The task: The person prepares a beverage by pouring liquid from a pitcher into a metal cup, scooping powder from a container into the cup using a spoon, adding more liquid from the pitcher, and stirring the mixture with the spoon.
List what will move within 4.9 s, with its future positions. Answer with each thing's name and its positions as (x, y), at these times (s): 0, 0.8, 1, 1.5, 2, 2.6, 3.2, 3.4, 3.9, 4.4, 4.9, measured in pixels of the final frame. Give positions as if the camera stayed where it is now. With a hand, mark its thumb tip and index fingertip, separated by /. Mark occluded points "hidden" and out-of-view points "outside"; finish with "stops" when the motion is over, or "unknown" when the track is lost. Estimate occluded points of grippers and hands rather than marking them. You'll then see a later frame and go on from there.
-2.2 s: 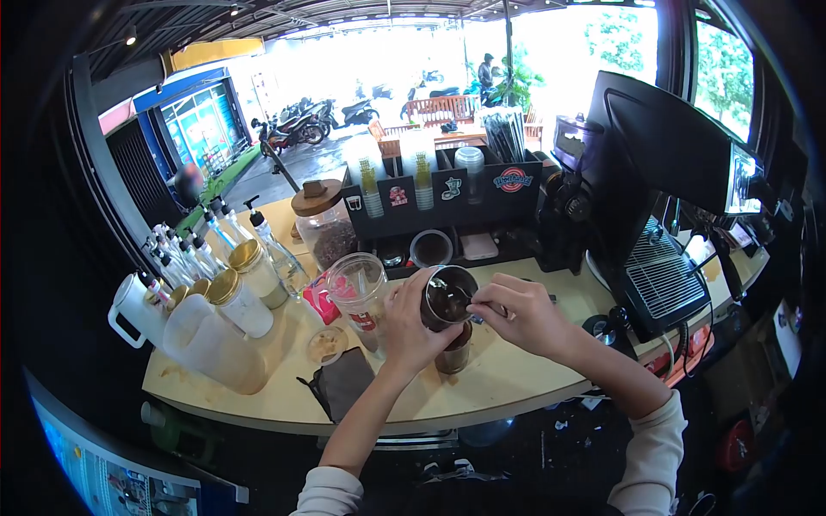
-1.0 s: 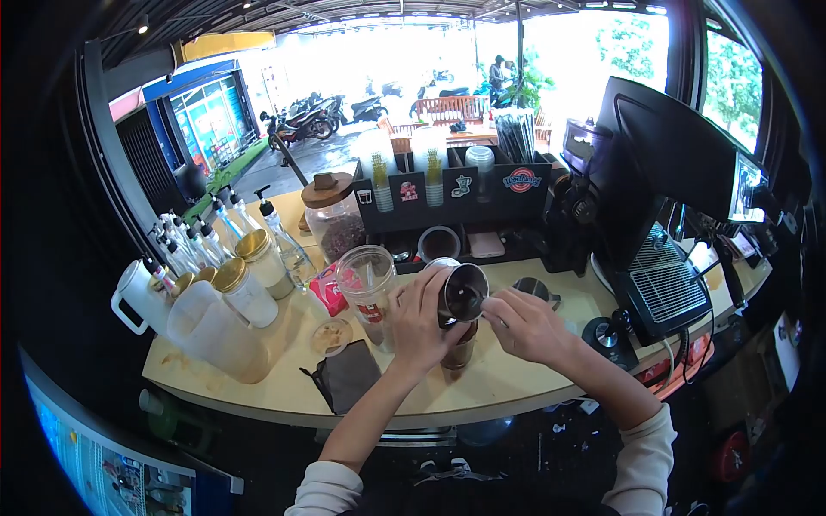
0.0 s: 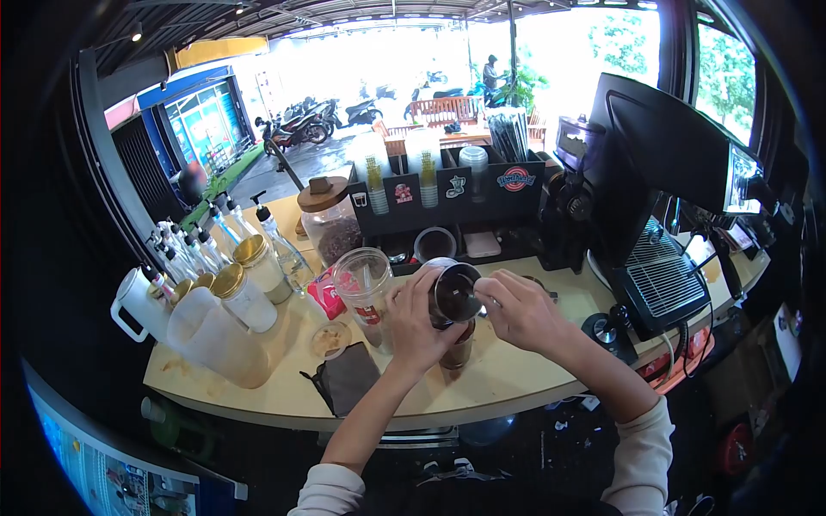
metal spoon: (476, 295) (460, 314) (462, 308) (470, 299) (470, 297) (473, 302) (473, 302) (470, 304) (475, 289) stops
right hand: (481, 296)/(480, 285) (488, 322)/(469, 309) (487, 321)/(469, 309) (478, 315)/(471, 303) (478, 306)/(475, 299) (480, 307)/(475, 297) (479, 314)/(473, 301) (476, 306)/(472, 298) (480, 288)/(471, 290) (476, 293)/(469, 289) (474, 294)/(471, 292)

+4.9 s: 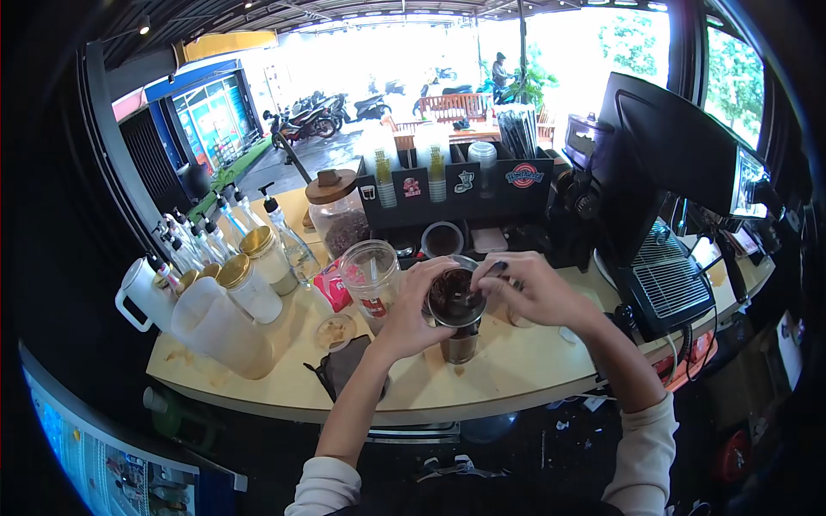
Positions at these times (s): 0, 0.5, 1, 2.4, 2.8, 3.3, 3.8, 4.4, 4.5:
metal spoon: (476, 284) (467, 290) (471, 284) (473, 283) (498, 254) (479, 293) (474, 282) (493, 271) (487, 270)
left hand: (456, 324)/(455, 266) (456, 323)/(451, 264) (455, 325)/(452, 266) (468, 317)/(441, 262) (464, 317)/(438, 266) (465, 310)/(439, 261) (470, 318)/(456, 269) (471, 321)/(447, 270) (475, 322)/(443, 273)
right hand: (481, 287)/(478, 285) (474, 288)/(471, 290) (478, 280)/(471, 280) (473, 277)/(469, 281) (494, 250)/(490, 249) (484, 307)/(481, 293) (473, 292)/(474, 281) (492, 260)/(495, 260) (494, 263)/(496, 263)

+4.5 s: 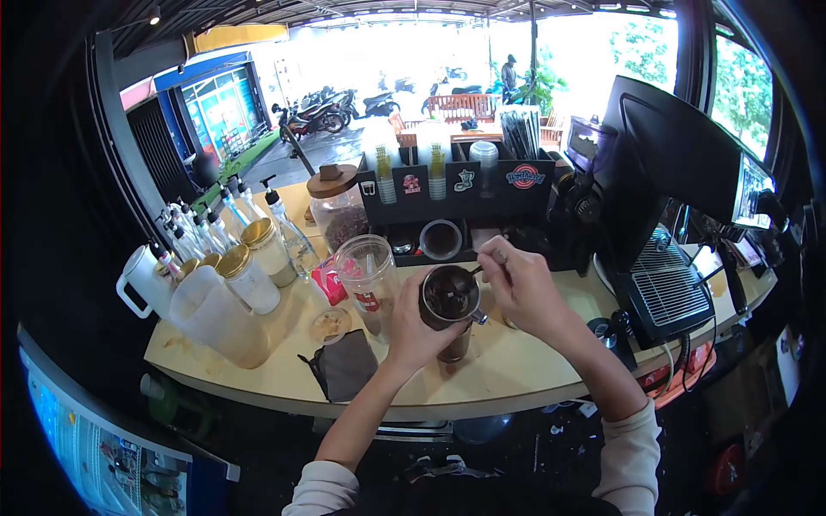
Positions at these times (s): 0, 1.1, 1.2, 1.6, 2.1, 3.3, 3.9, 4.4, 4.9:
metal spoon: (479, 268) (454, 283) (429, 281) (409, 282) (395, 284) (406, 279) stops
small steel pitcher: (531, 297) (531, 297) (531, 297) (528, 302) (520, 274) (474, 254) stops
left hand: (466, 320)/(436, 270) (458, 292)/(456, 287) (447, 284)/(444, 281) (414, 281)/(416, 280) (397, 282)/(401, 278) (409, 277)/(411, 272) stops
right hand: (486, 261)/(488, 262) (515, 293)/(513, 279) (542, 280)/(543, 271) (548, 299)/(546, 305) (542, 258)/(551, 265) (487, 242)/(504, 236) stops

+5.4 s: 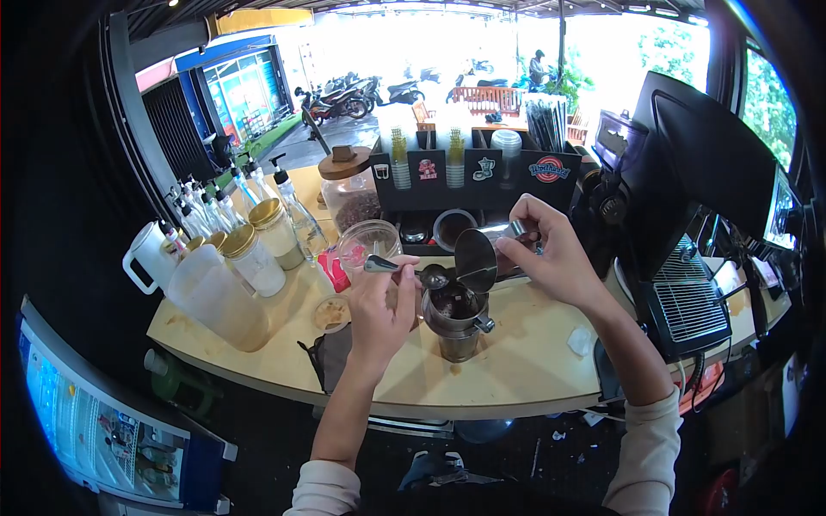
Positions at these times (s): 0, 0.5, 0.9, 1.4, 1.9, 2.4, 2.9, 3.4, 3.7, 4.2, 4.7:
metal coffee filter cup: (456, 304) (456, 304) (456, 304) (456, 304) (456, 304) (456, 304) (456, 304) (457, 301) (457, 292) stops
metal spoon: (405, 271) (392, 273) (397, 273) (404, 276) (412, 282) (421, 285) (489, 307) (484, 323) (465, 311) (458, 305) (481, 293)
small steel pitcher: (488, 255) (477, 248) (488, 246) (505, 255) (533, 288) (533, 310) (530, 308) (523, 306) stops
left hand: (409, 269)/(415, 262) (394, 272)/(400, 262) (398, 273)/(403, 264) (405, 275)/(411, 267) (420, 282)/(425, 272) (429, 291)/(437, 283) (469, 309)/(477, 298) (472, 329)/(447, 263) (474, 322)/(454, 269) (464, 324)/(453, 258) (457, 322)/(461, 252)
right hand: (500, 241)/(517, 232) (488, 236)/(505, 227) (502, 234)/(518, 225) (520, 240)/(537, 234) (557, 273)/(568, 276) (559, 300)/(563, 302) (498, 320)/(490, 279) (499, 325)/(496, 311) (480, 336)/(471, 314) (480, 328)/(467, 310) (489, 308)/(486, 295)

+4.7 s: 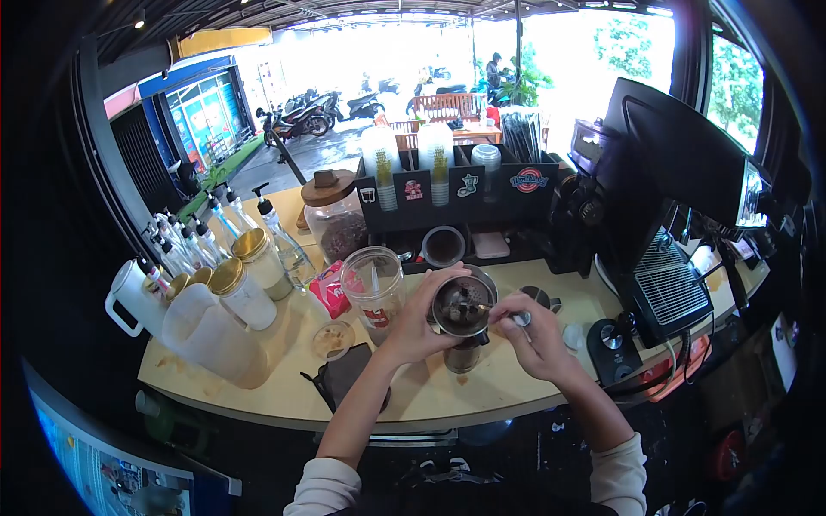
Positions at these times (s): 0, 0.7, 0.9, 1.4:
metal spoon: (492, 310) (497, 304) (498, 294) (487, 294)
right hand: (500, 322)/(497, 311) (503, 303)/(496, 299) (500, 303)/(495, 298) (493, 303)/(489, 295)

